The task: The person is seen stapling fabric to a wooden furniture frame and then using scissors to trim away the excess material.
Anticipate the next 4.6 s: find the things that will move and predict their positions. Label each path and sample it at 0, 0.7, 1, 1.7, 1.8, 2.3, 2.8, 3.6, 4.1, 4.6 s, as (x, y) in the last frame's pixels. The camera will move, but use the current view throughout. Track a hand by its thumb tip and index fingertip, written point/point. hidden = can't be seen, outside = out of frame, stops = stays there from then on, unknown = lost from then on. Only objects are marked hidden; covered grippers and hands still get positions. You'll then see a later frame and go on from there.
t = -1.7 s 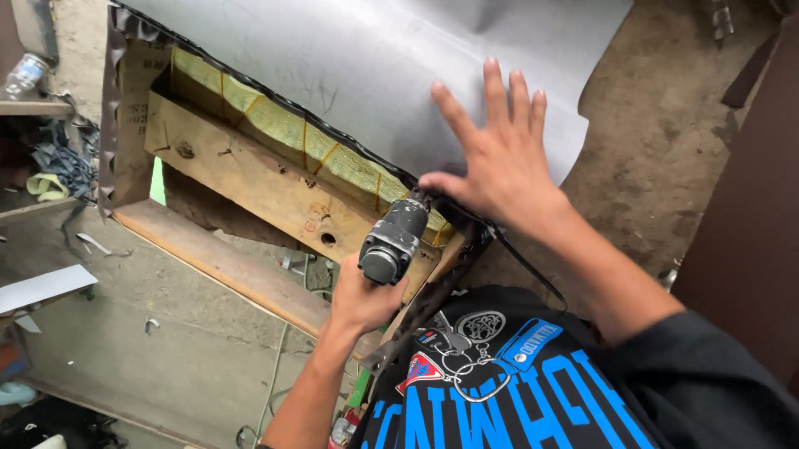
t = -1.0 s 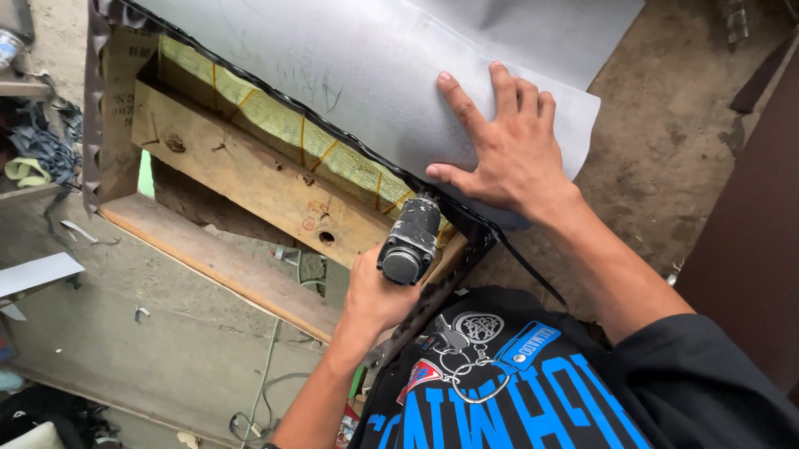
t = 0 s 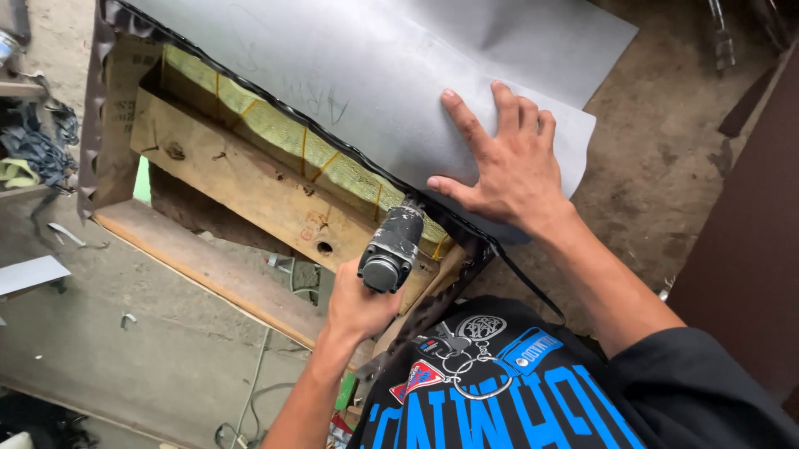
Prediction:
black pneumatic staple gun: (393, 248) (399, 247) (384, 251) (393, 244) (396, 242) (402, 255) (399, 251) (407, 264) (422, 259) (415, 250)
left hand: (395, 278)/(381, 288) (393, 281)/(390, 280) (385, 282)/(379, 285) (386, 277)/(379, 277) (385, 277)/(383, 276) (393, 287)/(387, 289) (392, 283)/(384, 285) (398, 294)/(395, 296) (409, 295)/(410, 291) (410, 288)/(415, 284)

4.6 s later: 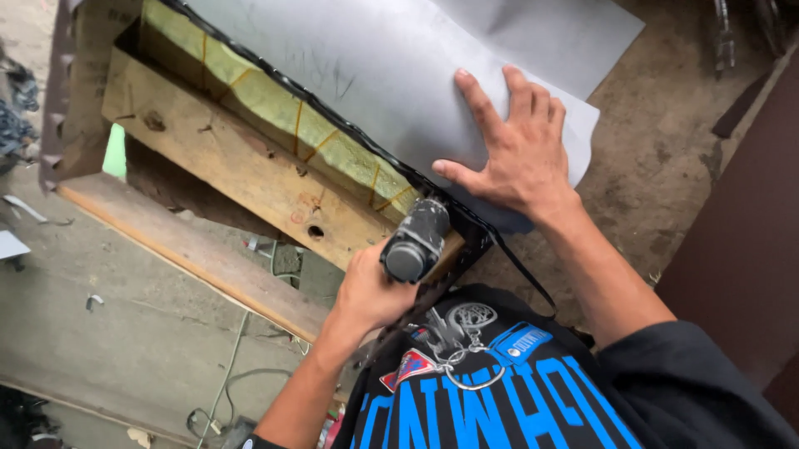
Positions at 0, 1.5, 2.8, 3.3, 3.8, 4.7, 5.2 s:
black pneumatic staple gun: (416, 241) (417, 247) (407, 246) (412, 244) (393, 248) (358, 212) (364, 212)
left hand: (409, 279)/(414, 275) (411, 279)/(402, 282) (410, 272)/(391, 292) (412, 272)/(392, 288) (391, 281)/(383, 286) (364, 242)/(343, 250) (359, 245)/(350, 245)

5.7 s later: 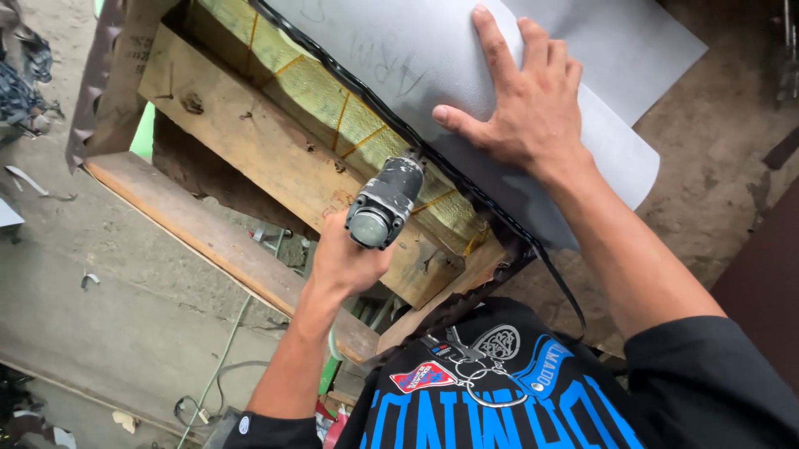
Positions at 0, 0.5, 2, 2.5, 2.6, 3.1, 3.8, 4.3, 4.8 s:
black pneumatic staple gun: (385, 203) (395, 194) (382, 187) (398, 211) (407, 214) (408, 210) (422, 223) (423, 221) (394, 234)
left hand: (390, 236)/(378, 244) (387, 233)/(379, 235) (376, 223)/(365, 227) (387, 249)/(389, 246) (393, 251)/(390, 249) (399, 245)/(385, 246) (402, 260)/(400, 256) (406, 258)/(404, 254) (408, 279)/(402, 263)

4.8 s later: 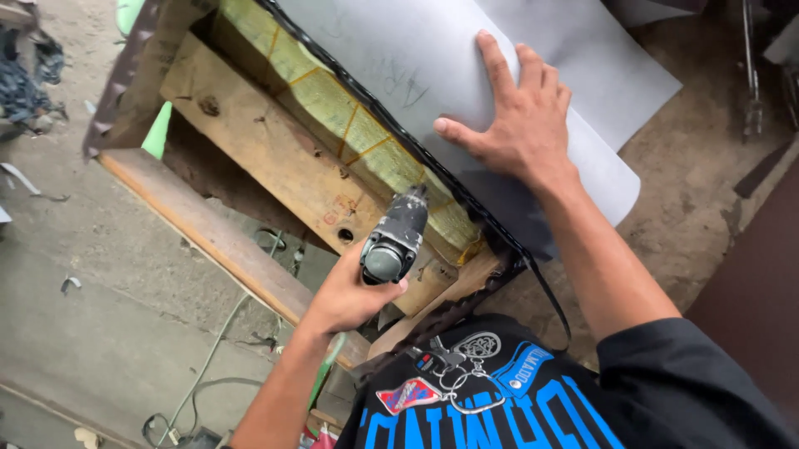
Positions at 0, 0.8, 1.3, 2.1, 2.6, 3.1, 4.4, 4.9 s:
black pneumatic staple gun: (395, 237) (335, 157) (342, 151) (348, 159) (358, 173) (361, 171) (368, 186) (375, 187)
gray upholstery fabric: (453, 82) (447, 66) (442, 48) (443, 49) (442, 53) stops
left hand: (406, 280)/(401, 265) (339, 194)/(325, 191) (342, 185)/(323, 187) (343, 191)/(329, 190) (340, 208)/(340, 201) (342, 206)/(342, 199) (348, 226)/(345, 214) (358, 227)/(359, 214)
right hand: (437, 124)/(481, 38) (381, 69)/outside stops

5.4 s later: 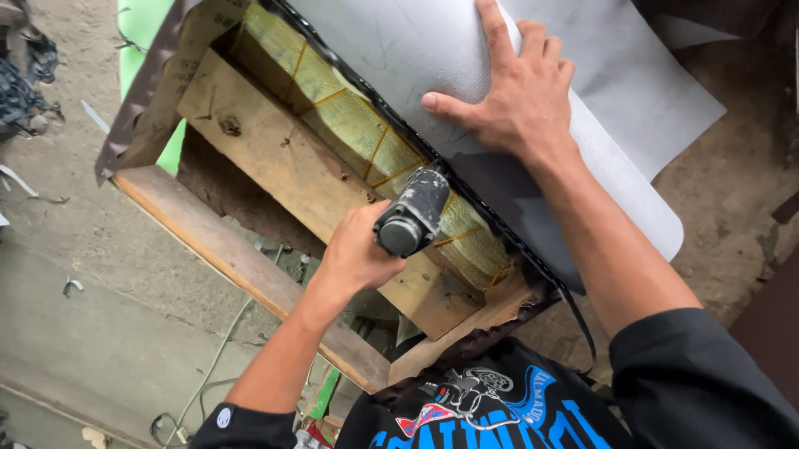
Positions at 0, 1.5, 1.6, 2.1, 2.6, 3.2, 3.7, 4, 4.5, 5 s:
black pneumatic staple gun: (412, 212) (140, 360) (127, 360) (283, 219) (315, 183) (335, 177) (338, 171) (337, 178) (348, 175) (349, 183)
wooden furniture frame: (325, 200) (376, 210) (385, 213) (366, 240) stops
gray upholstery fabric: (489, 87) (386, 183) (386, 183) (432, 110) (437, 78) (451, 84) stops
left hand: (395, 256)/(396, 241) (168, 395)/(169, 391) (158, 396)/(161, 396) (298, 254)/(281, 251) (328, 216)/(308, 227) (341, 215)/(318, 227) (339, 213)/(319, 221) (338, 222)/(317, 227) (345, 218)/(326, 223) (348, 224)/(330, 232)
right hand: (423, 97)/outside (374, 356)/(363, 316) (384, 363)/(376, 324) (389, 145)/(426, 56) (387, 132)/(429, 16) stops

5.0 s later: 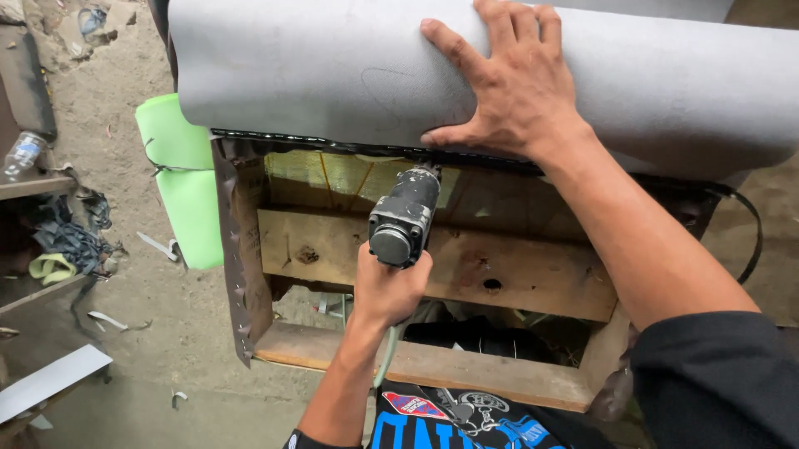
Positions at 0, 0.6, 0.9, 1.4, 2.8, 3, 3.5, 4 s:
black pneumatic staple gun: (404, 216) (411, 213) (414, 209) (417, 215) (401, 214) (385, 217) (364, 222) (379, 211)
left hand: (418, 256)/(405, 270) (426, 253)/(411, 268) (426, 253)/(412, 266) (430, 254)/(414, 270) (420, 249)/(421, 248) (406, 252)/(398, 261) (385, 254)/(380, 262) (398, 250)/(390, 264)

